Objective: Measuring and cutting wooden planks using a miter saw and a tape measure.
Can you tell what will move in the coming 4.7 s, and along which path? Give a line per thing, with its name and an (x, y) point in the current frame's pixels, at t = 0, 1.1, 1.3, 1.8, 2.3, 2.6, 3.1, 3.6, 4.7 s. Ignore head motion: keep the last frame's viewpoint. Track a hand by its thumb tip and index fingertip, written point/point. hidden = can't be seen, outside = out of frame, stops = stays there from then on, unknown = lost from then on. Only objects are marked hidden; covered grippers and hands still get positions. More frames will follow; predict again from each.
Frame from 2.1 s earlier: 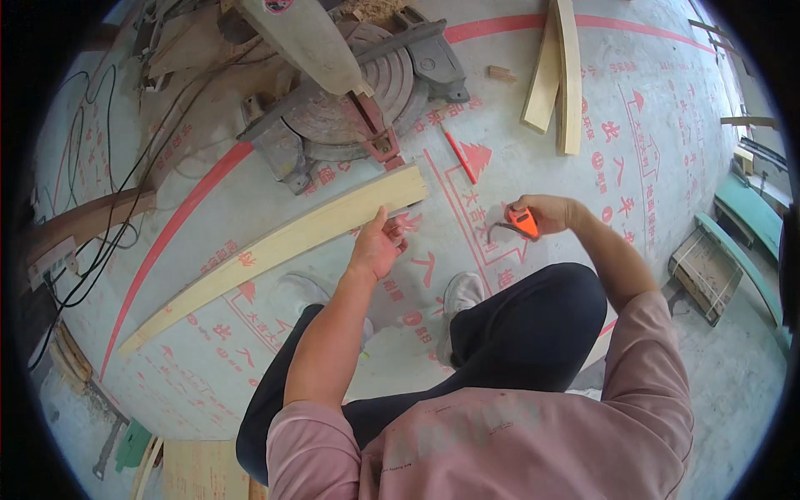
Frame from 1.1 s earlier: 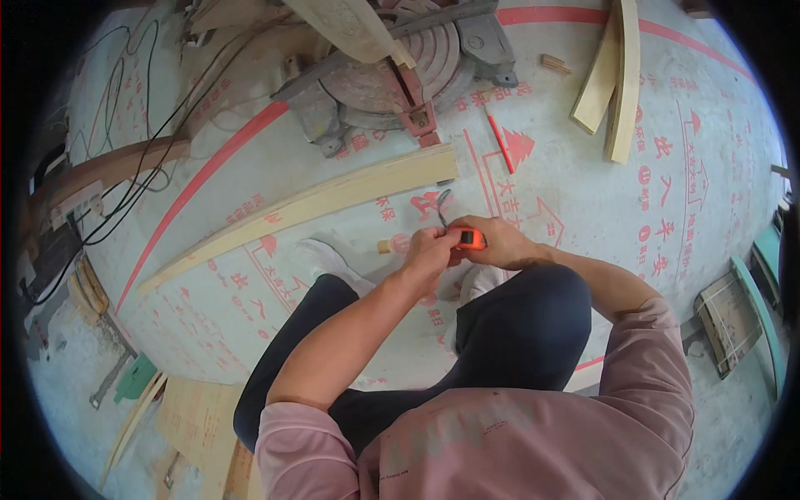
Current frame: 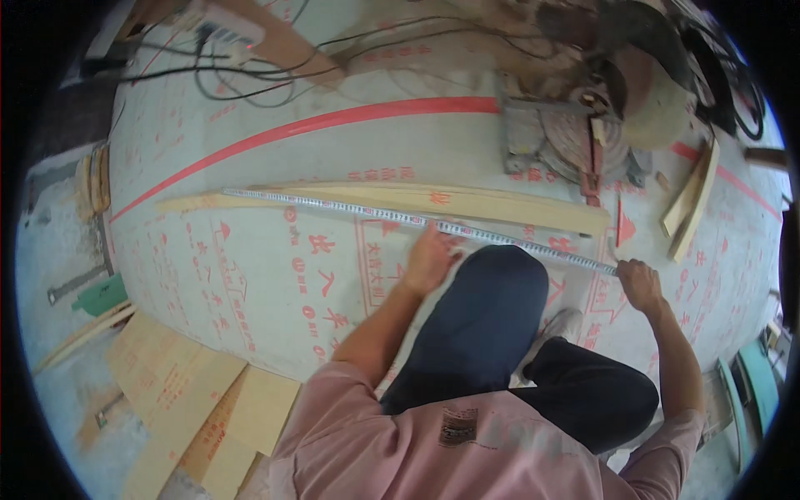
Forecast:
orange tape measure: (624, 270) (628, 263) (620, 253) (612, 255) (629, 256) (628, 243) (618, 233) (620, 228) (617, 224)
left hand: (430, 220)/(446, 217) (322, 204)/(328, 205) (300, 202)/(304, 202) (287, 202)/(295, 202) (272, 202)/(275, 196) (320, 195)/(334, 198) (380, 214)/(391, 224) (393, 195)/(394, 203) (395, 193)/(398, 200)
right hand: (628, 275)/(630, 278) (632, 258)/(634, 258) (627, 254)/(630, 255) (619, 251)/(623, 253) (613, 251)/(616, 252) (620, 244)/(621, 245) (611, 234)/(613, 236) (618, 230)/(618, 230) (613, 226)/(614, 228)

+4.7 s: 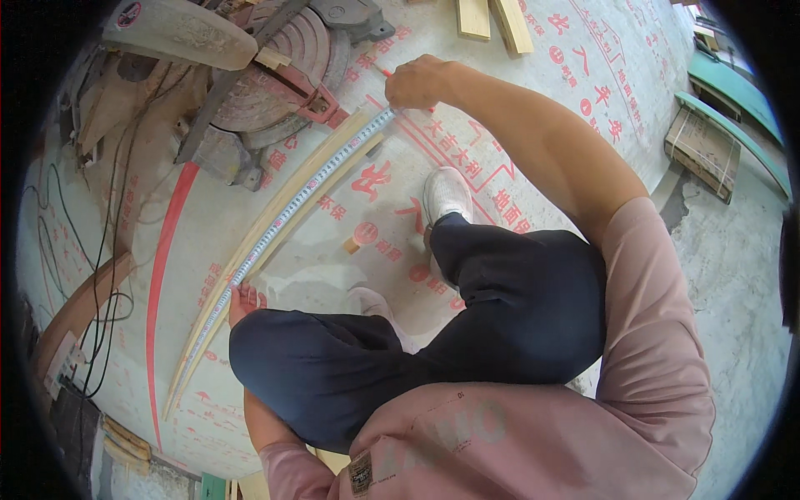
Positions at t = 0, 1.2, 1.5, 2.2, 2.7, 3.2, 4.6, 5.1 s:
long pale wooden plank: (255, 237) (255, 237) (255, 237) (257, 278) (262, 277) (264, 249) (212, 224) (213, 229)
orange tape measure: (399, 100) (438, 142) (446, 139) (443, 60) stops
small wooden offcut: (271, 57) (271, 57) (271, 57) (271, 57) (309, 16) hidden hidden hidden
left hand: (230, 286)/(239, 285) (141, 339)/(152, 341) (247, 290)/(258, 238) (268, 275)/(250, 242) (272, 266)/(254, 240) (250, 224)/(244, 245) (193, 188)/(200, 207) (219, 166)/(213, 165)
right hand: (398, 105)/(406, 102) (431, 148)/(442, 146) (436, 150)/(442, 141) (351, 69)/(354, 48) (330, 30)/(336, 20) (379, 121)/(385, 120) (286, 70)/(291, 76) (284, 75)/(291, 82)

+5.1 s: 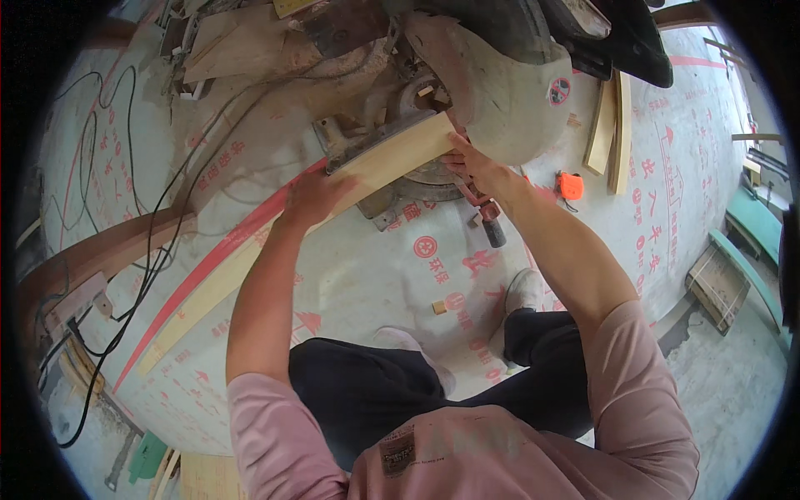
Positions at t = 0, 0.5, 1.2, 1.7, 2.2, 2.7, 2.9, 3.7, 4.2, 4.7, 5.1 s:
long pale wooden plank: (281, 229) (281, 232) (267, 244) (271, 239) (267, 239) (268, 240) (272, 237) (279, 237) (268, 240) stops
miter saw with pivoting head: (500, 62) (500, 62) (467, 21) (484, 92) (485, 114) (491, 120) stops
left hand: (347, 187)/(331, 179) (409, 174)/(422, 131) (416, 164)/(433, 125) (417, 161)/(432, 126) (415, 152)/(432, 123) (368, 170)/(342, 163) (368, 168)/(344, 156) (367, 167)/(353, 158) stops
right hand: (442, 133)/(440, 140) (447, 133)/(445, 135) outside (585, 57)/(586, 37) (589, 96)/(594, 72) (588, 95)/(595, 75) (587, 94)/(591, 75) (585, 87)/(592, 65) stops

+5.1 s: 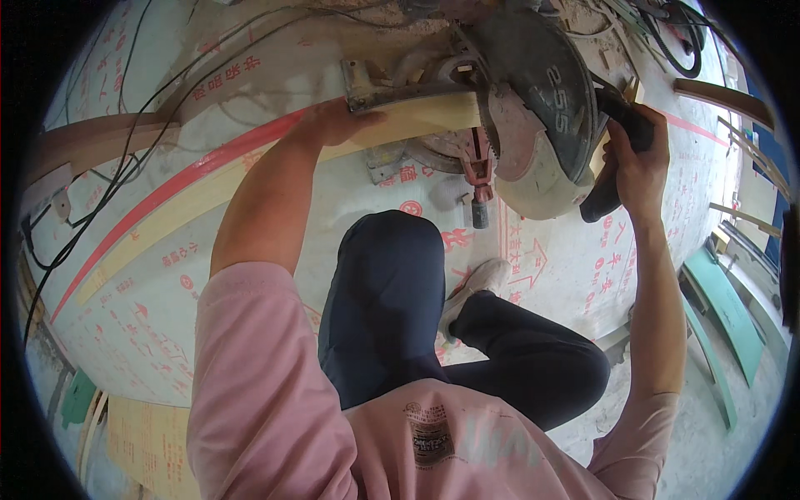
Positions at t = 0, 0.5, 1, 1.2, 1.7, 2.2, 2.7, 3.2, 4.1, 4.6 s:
left hand: (386, 119)/(368, 105) (383, 119)/(363, 106) (382, 121)/(364, 107) (385, 121)/(369, 106) (386, 120)/(372, 106) (382, 119)/(370, 105) (380, 121)/(364, 103) (428, 122)/(441, 107) (383, 130)/(365, 111) (381, 130)/(365, 107)
right hand: (614, 122)/(630, 108) (613, 124)/(628, 107) (610, 124)/(627, 110) (610, 124)/(628, 110) (609, 127)/(626, 111) (607, 121)/(628, 109) (607, 127)/(625, 111) (604, 133)/(622, 119) stops

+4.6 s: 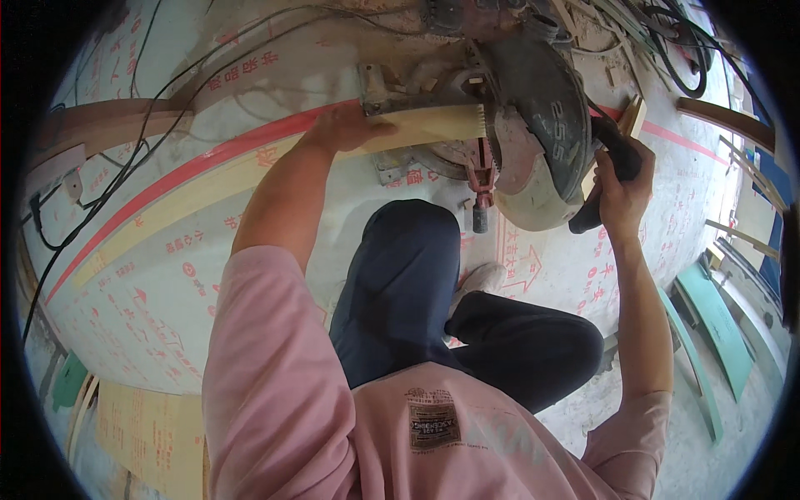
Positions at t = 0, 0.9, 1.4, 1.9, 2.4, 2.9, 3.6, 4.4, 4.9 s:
long pale wooden plank: (269, 162) (268, 160) (271, 160) (273, 159) (277, 156) (276, 155) (277, 156) stops
miter saw with pivoting head: (540, 132) (540, 127) (539, 135) (546, 128) (547, 118) (542, 126) (539, 134) (555, 106) (554, 107)
left hand: (393, 135)/(378, 111) (440, 131)/(448, 117) (439, 132)/(451, 117) (438, 133)/(452, 119) (432, 134)/(452, 120) (433, 133)/(451, 117) (442, 130)/(449, 118) (426, 149)/(452, 116) (382, 122)/(372, 116)
right hand: (601, 154)/(623, 143) (654, 147)/(626, 126) (649, 160)/(625, 136) (657, 143)/(631, 125) (660, 130)/(632, 115) (655, 145)/(631, 126) (647, 158)/(624, 137) (667, 109)/(638, 97) (667, 109)/(637, 97)

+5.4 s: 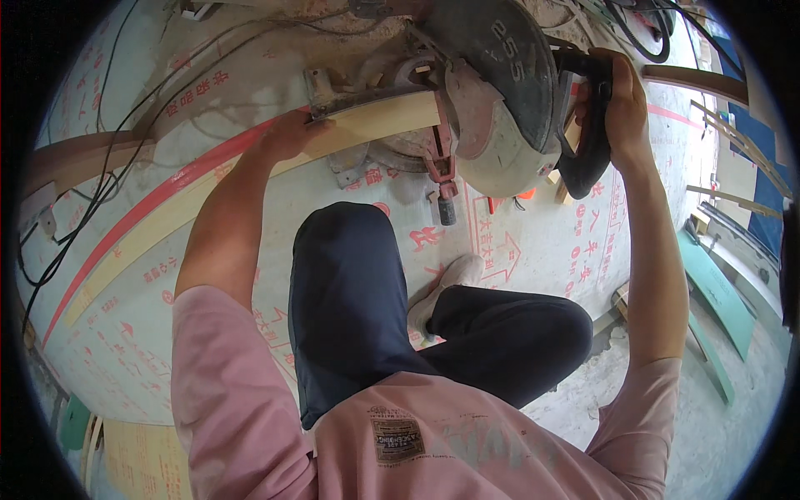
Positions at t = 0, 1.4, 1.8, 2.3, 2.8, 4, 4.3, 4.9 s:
long pale wooden plank: (238, 175) (232, 176) (230, 174) (231, 176) (231, 175) (224, 180) (238, 168) (283, 234)
miter saw with pivoting head: (499, 79) (499, 105) (496, 110) (499, 111) (494, 111) (463, 79) (458, 34) (381, 8)
left hand: (335, 123)/(324, 120) (394, 162)/(404, 124) (394, 157)/(405, 124) (395, 151)/(406, 122) (396, 154)/(404, 126) (364, 163)/(387, 125) (300, 164)/(285, 119) (304, 247)/(300, 217)
right hand: (621, 61)/(589, 55) (616, 99)/(586, 86) (612, 115)/(583, 98) (615, 110)/(585, 95) (610, 117)/(583, 102) (587, 74)/(574, 60) outside (508, 195)/(515, 171)

